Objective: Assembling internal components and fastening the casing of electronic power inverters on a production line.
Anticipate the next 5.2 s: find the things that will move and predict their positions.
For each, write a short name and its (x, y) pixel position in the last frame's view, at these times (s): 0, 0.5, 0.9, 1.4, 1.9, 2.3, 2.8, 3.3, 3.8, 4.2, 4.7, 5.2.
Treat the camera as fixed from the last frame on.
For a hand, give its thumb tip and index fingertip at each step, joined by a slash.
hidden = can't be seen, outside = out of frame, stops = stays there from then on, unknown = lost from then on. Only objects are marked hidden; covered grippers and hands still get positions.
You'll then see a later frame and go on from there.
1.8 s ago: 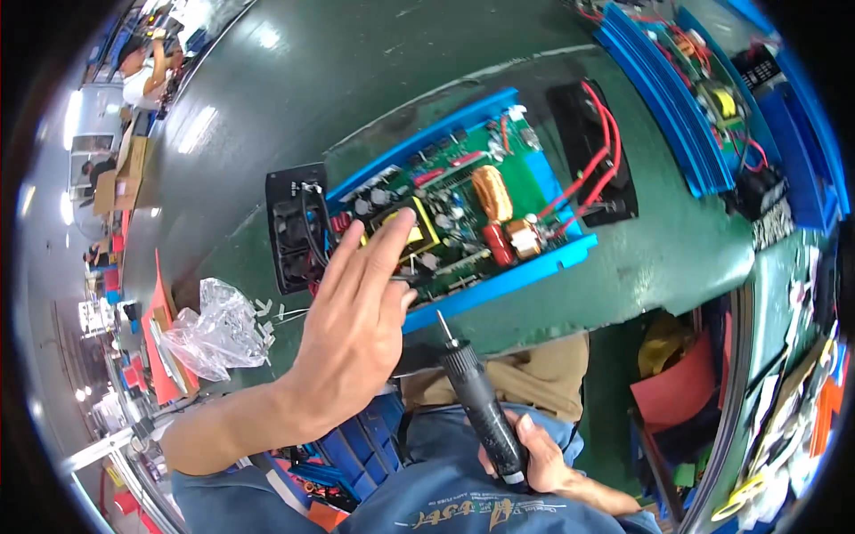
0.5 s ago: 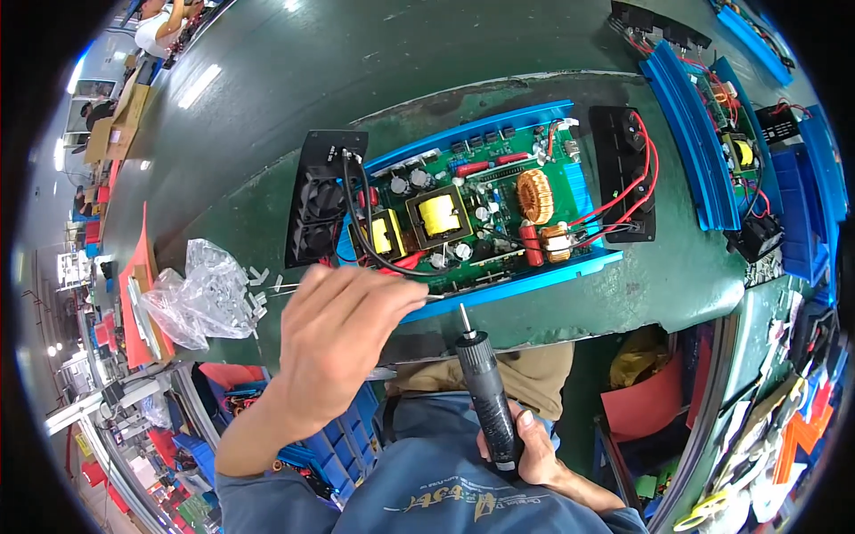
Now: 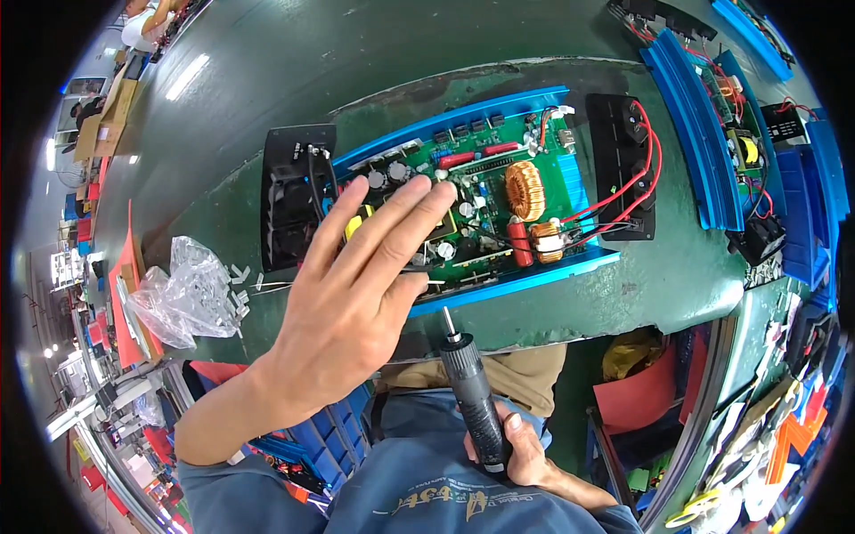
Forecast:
open blue power inverter: (461, 207) (461, 207) (461, 207) (461, 207) (461, 207) (461, 207) (461, 207) (461, 207) (461, 207) (461, 207) (461, 207) (461, 188)
black electric screwdriver: (473, 398) (475, 401) (476, 401) (516, 387) (513, 385) (462, 371) (451, 376) (449, 393) (463, 397) (466, 398) (464, 399) (624, 345)
small translucent plastic piece: hidden hidden hidden hidden hidden (287, 258) (388, 264) hidden hidden hidden hidden hidden
left hand: (407, 294)/(405, 280) (407, 299)/(414, 283) (411, 306)/(417, 290) (427, 322)/(431, 288) (247, 277)/(244, 265) (266, 277)/(275, 253) (360, 265)/(362, 254) (366, 273)/(367, 269) (383, 295)/(385, 284) (383, 325)/(391, 296) (384, 321)/(391, 294) (442, 110)/(379, 133)
right hand: (513, 414)/(462, 414) (516, 415)/(461, 414) (516, 421)/(465, 414) (546, 396)/(483, 404) (536, 413)/(502, 399) (498, 405)/(478, 377) (480, 411)/(473, 379) (496, 401)/(445, 409) (507, 406)/(443, 408) (511, 412)/(450, 410) (499, 401)/(430, 415) (584, 399)/(615, 355)

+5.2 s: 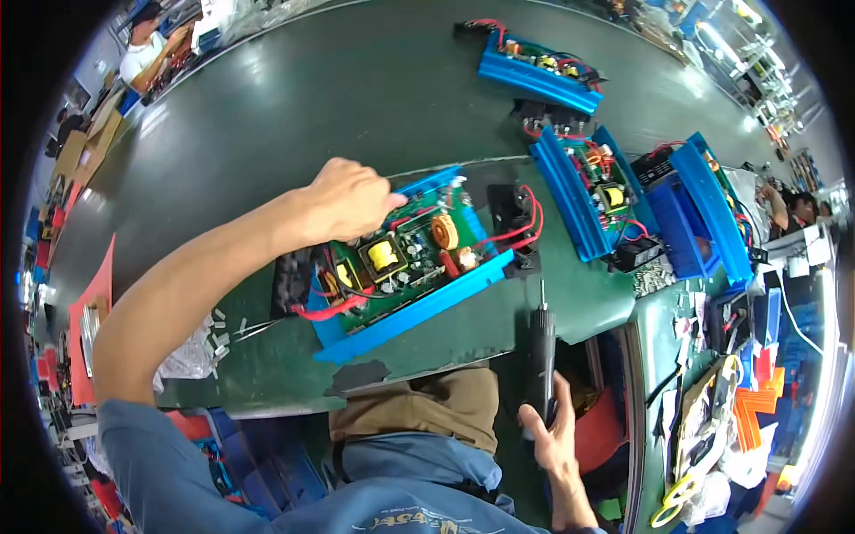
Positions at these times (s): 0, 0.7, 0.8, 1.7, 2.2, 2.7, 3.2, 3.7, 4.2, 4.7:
open blue power inverter: (401, 260) (423, 275) (423, 272) (385, 262) stops
black electric screwdriver: (542, 363) (554, 255) (554, 250) (554, 263) (554, 271) (554, 271) (554, 271) (559, 276) (511, 387) (432, 393)
metal tweezers: (256, 328) (256, 328) (256, 328) (250, 337) (207, 386) (311, 342) (351, 339) (321, 301) (337, 284) (342, 281)
small translucent plastic piece: hidden hidden hidden hidden hidden (400, 350) (426, 347) (370, 298) hidden hidden
left hand: (392, 201)/(347, 216) (374, 306)/(414, 335) (378, 309)/(418, 336) (268, 348)/(260, 334) (219, 386)/(222, 378) (317, 352)/(313, 334) (359, 349)/(350, 327) (322, 304)/(317, 288) (351, 286)/(341, 269) (361, 283)/(349, 266)
right hand: (519, 409)/(537, 373) (545, 337)/(564, 300) (536, 336)/(561, 294) (314, 288)/(288, 279) (261, 331)/(250, 323) (406, 351)/(404, 342) (436, 355)/(436, 331) (553, 313)/(573, 286) (481, 433)/(490, 406) (423, 447)/(436, 401)

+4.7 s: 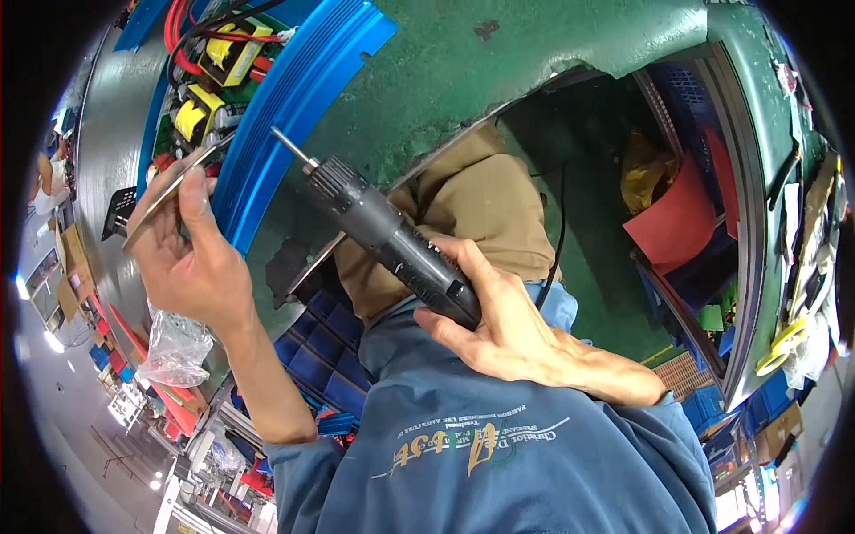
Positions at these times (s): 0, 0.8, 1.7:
black electric screwdriver: (394, 240) (437, 247) (431, 241)
metal tweezers: (176, 187) (211, 194) hidden
left hand: (186, 172)/(165, 168) (232, 180)/(201, 177) (263, 191)/(233, 153)
right hand: (422, 324)/(420, 242) (507, 232)/(441, 293) (484, 271)/(457, 280)

